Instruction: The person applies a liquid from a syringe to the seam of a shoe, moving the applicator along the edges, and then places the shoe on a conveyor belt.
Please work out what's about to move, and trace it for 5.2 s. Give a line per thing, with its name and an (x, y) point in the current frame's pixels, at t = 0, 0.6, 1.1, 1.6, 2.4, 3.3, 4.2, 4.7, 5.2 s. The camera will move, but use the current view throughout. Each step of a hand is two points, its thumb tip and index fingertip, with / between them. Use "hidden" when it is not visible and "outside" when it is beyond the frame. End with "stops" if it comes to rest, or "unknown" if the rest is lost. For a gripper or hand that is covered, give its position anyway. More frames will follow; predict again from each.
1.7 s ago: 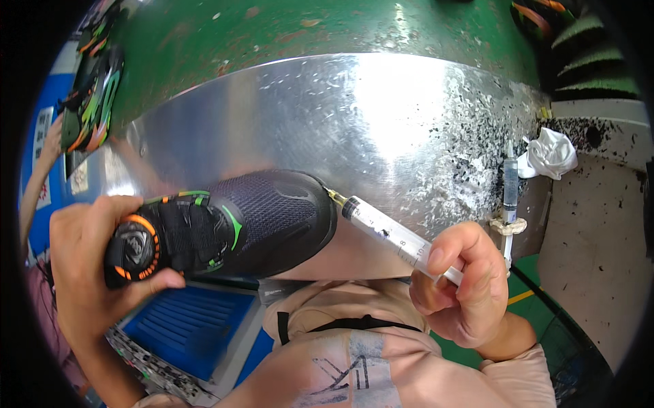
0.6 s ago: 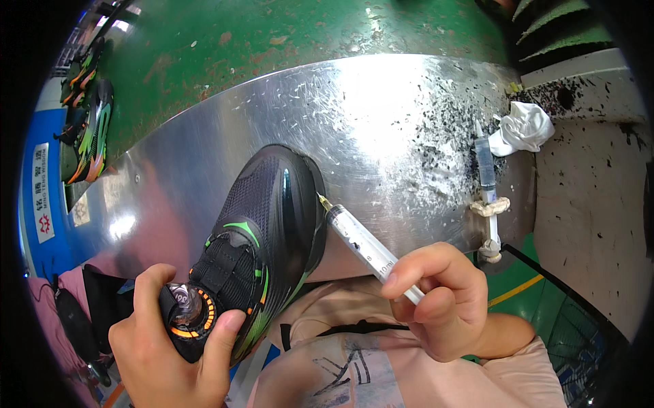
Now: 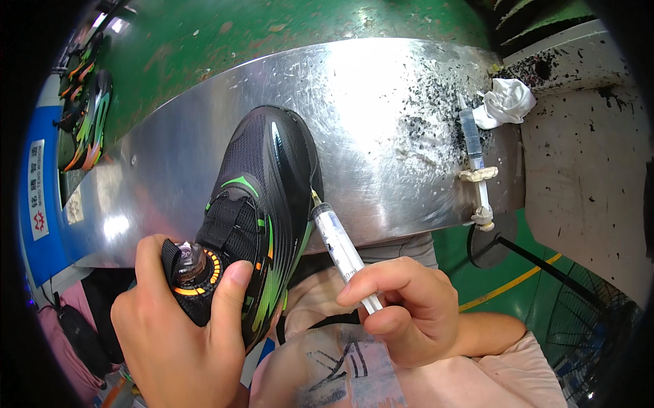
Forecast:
black sneaker with green and orange trim: (252, 224) (249, 234) (179, 239) (213, 218) (172, 254) (182, 251) (212, 258) (208, 264) (210, 253)
small syringe with yellow needle tip: (340, 248) (327, 289) (345, 154) (359, 161) stops
large syringe with padded grips: (474, 155) (474, 155) (474, 155) (467, 177) (386, 256) (203, 268) (279, 329) (188, 346) (176, 333)
left hand: (232, 271)/(179, 254) (216, 258)/(155, 227) (105, 246)/(106, 215) (171, 234)/(180, 170) (202, 307)/(203, 293) (211, 325)/(213, 312) (225, 327)/(223, 320) (227, 334)/(227, 329) (229, 336)/(230, 327)
right hand: (375, 333)/(345, 287) (335, 367)/(322, 331) (361, 220)/(348, 191) (461, 220)/(464, 206) outside/(382, 199) unknown

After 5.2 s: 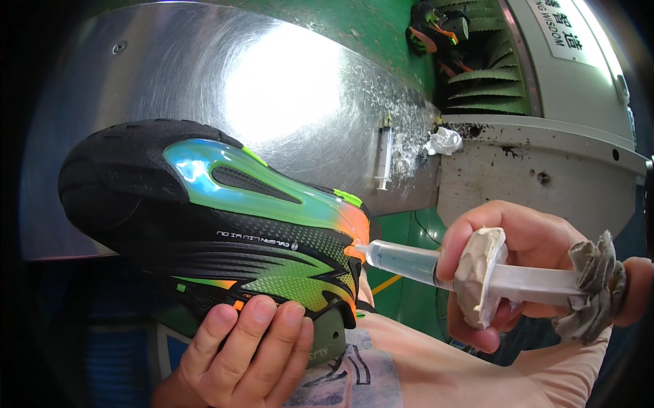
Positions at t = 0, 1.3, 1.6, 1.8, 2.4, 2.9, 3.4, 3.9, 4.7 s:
black sneaker with green and orange trim: (225, 226) (252, 211) (265, 212) (284, 205) (387, 150) (344, 139) (401, 11) (419, 11) (419, 11)
large syringe with padded grips: (445, 271) (463, 258) (468, 260) (453, 240) (459, 191) (457, 189) (410, 201) (431, 185) (422, 213)
left hand: (281, 341)/(295, 323) (291, 326)/(305, 303) (304, 323)/(310, 296) (320, 301)/(324, 264) (384, 160)/(425, 63) (380, 83)/(347, 16) outside unknown
right hand: (480, 284)/(431, 244) (607, 251)/(461, 262) (590, 281)/(463, 259) (548, 253)/(452, 236) (498, 219)/(437, 191) (504, 245)/(435, 185) (401, 233)/(411, 191) (416, 245)/(424, 187) (418, 269)/(416, 205)

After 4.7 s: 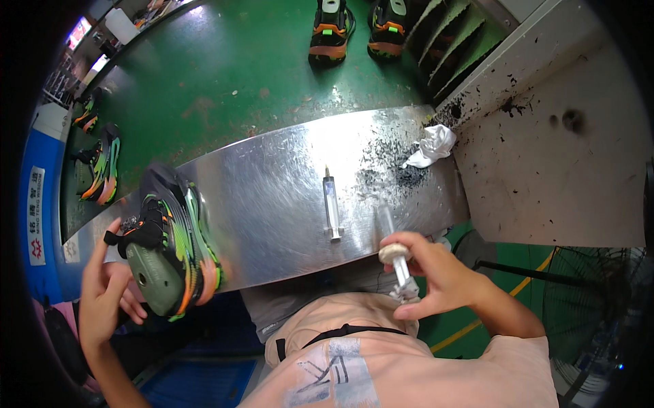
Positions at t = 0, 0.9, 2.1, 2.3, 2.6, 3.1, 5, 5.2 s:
black sneaker with green and orange trim: (172, 243) (219, 274) (225, 291) (227, 291) (229, 293) (224, 289) (211, 264) (215, 252)
large syringe with padded grips: (392, 245) (231, 236) (281, 281) (288, 286) (256, 303) (219, 286) (291, 264) (291, 238)
left hand: (128, 275)/(113, 220) (218, 322)/(219, 311) (230, 343)/(229, 333) (233, 344)/(231, 337) (234, 347)/(232, 339) (232, 349)/(233, 339) (196, 299)/(189, 280) (201, 271)/(184, 222)
right hand: (393, 308)/(385, 238) (367, 142)/(193, 227) (397, 245)/(268, 276) (405, 251)/(276, 279) (224, 303)/(272, 294) (64, 155)/(203, 276) (466, 254)/(291, 255) (428, 236)/(300, 252)

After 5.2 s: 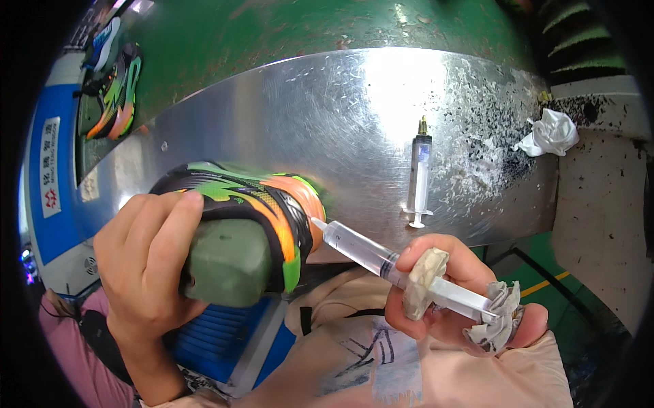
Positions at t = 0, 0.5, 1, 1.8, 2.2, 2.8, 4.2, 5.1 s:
black sneaker with green and orange trim: (245, 224) (267, 210) (224, 209) (195, 288) (214, 276) (215, 273) (252, 258) (302, 223)
small syringe with yellow needle tip: (420, 176) (420, 176) (420, 176) (442, 203) (441, 223) (173, 242) (436, 288) (483, 204)
large syringe with padded grips: (393, 268) (426, 241) (527, 199) (524, 182) stops
left hand: (223, 256)/(193, 194) (225, 184)/(196, 156) (164, 167)/(155, 113) (196, 302)/(175, 262) (221, 315)/(219, 303) (231, 328)/(230, 314) (217, 318)/(158, 263) (275, 309)/(179, 228)
right hand: (568, 316)/(379, 254) (536, 361)/(387, 239) (580, 349)/(509, 186) (450, 253)/(451, 230) unknown

